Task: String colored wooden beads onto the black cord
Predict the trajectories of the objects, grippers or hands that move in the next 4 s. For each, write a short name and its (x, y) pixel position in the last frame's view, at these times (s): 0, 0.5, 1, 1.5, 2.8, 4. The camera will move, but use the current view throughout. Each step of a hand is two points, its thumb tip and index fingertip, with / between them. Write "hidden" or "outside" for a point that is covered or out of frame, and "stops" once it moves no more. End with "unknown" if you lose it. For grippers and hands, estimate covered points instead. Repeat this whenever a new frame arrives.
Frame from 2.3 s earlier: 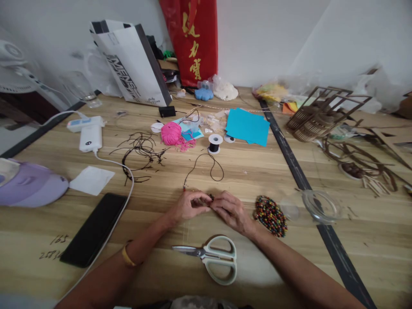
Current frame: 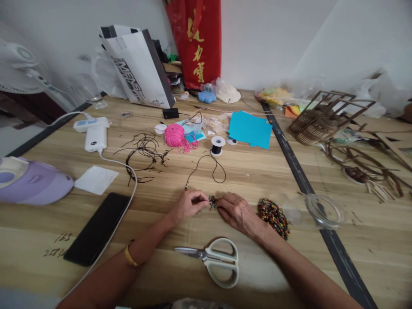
left hand: (209, 203)/(208, 206) (209, 205)/(209, 207) (209, 208)/(210, 209) (209, 209)/(210, 210) (209, 212)/(215, 205) (209, 204)/(212, 206)
right hand: (219, 208)/(217, 211) (218, 207)/(216, 208) (217, 207)/(215, 208) (216, 209)/(216, 210) (216, 211)/(214, 211) (224, 199)/(220, 202)

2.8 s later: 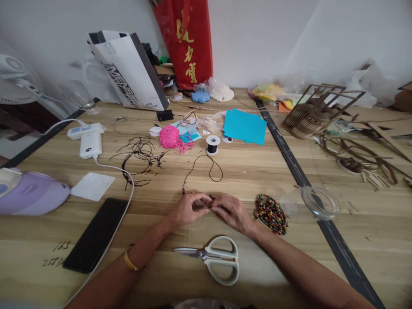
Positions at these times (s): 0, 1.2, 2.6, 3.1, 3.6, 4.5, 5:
right hand: (213, 210)/(211, 209) (222, 197)/(218, 200) (214, 206)/(212, 208) (213, 207)/(211, 208) (212, 210)/(211, 210) (213, 211)/(211, 211) (222, 195)/(219, 197)

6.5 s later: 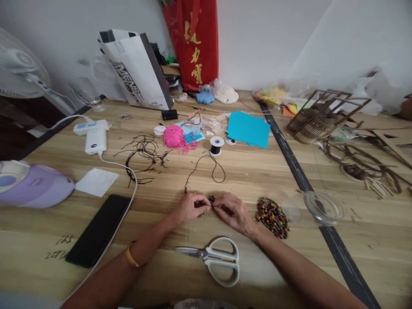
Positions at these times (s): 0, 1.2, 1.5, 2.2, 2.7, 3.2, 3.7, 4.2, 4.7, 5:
left hand: (209, 208)/(210, 209) (208, 208)/(210, 209) (208, 209)/(210, 210) (209, 210)/(211, 210) (209, 210)/(211, 209) (208, 205)/(212, 206) (209, 204)/(208, 205) (209, 209)/(209, 210) (216, 224)/(215, 227) (211, 207)/(212, 210)
right hand: (216, 208)/(213, 208) (214, 210)/(211, 209) (214, 210)/(212, 211) (214, 212)/(213, 212) (215, 211)/(213, 212) (217, 210)/(215, 211) (223, 199)/(221, 200) (221, 203)/(219, 203) (220, 205)/(220, 207) (219, 205)/(219, 208)

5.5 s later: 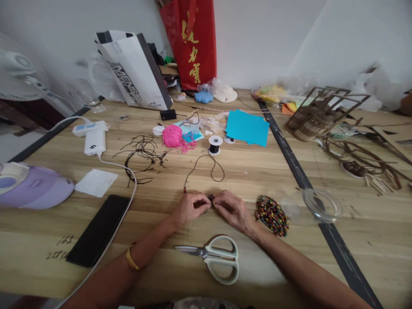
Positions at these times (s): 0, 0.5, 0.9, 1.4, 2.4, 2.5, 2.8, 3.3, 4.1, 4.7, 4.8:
left hand: (209, 206)/(210, 208) (209, 206)/(211, 207) (209, 207)/(211, 209) (209, 208)/(211, 209) (209, 208)/(211, 209) (208, 208)/(211, 209) (207, 208)/(211, 209) (207, 209)/(211, 202) (192, 188)/(197, 186) (186, 185)/(187, 185) (186, 185)/(186, 187)
right hand: (216, 205)/(213, 205) (215, 206)/(212, 205) (214, 207)/(211, 207) (215, 207)/(212, 207) (214, 208)/(211, 209) (214, 208)/(211, 209) (214, 208)/(211, 209) (213, 210)/(211, 210) (217, 210)/(214, 212) (212, 216)/(209, 218) (212, 216)/(209, 218)

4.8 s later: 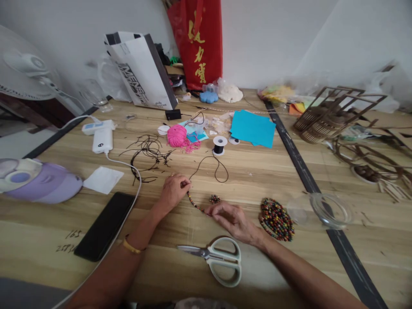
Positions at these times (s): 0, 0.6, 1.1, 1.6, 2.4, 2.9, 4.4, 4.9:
left hand: (189, 184)/(190, 187) (198, 190)/(201, 192) (209, 214)/(217, 195) (206, 214)/(209, 210) (212, 209)/(210, 209) (208, 202)/(210, 205) stops
right hand: (215, 217)/(212, 219) (216, 216)/(215, 218) (218, 213)/(216, 214) (219, 210)/(216, 212) (221, 203)/(218, 204) (223, 201)/(212, 193) (226, 198)/(219, 197) (222, 204)/(221, 206)

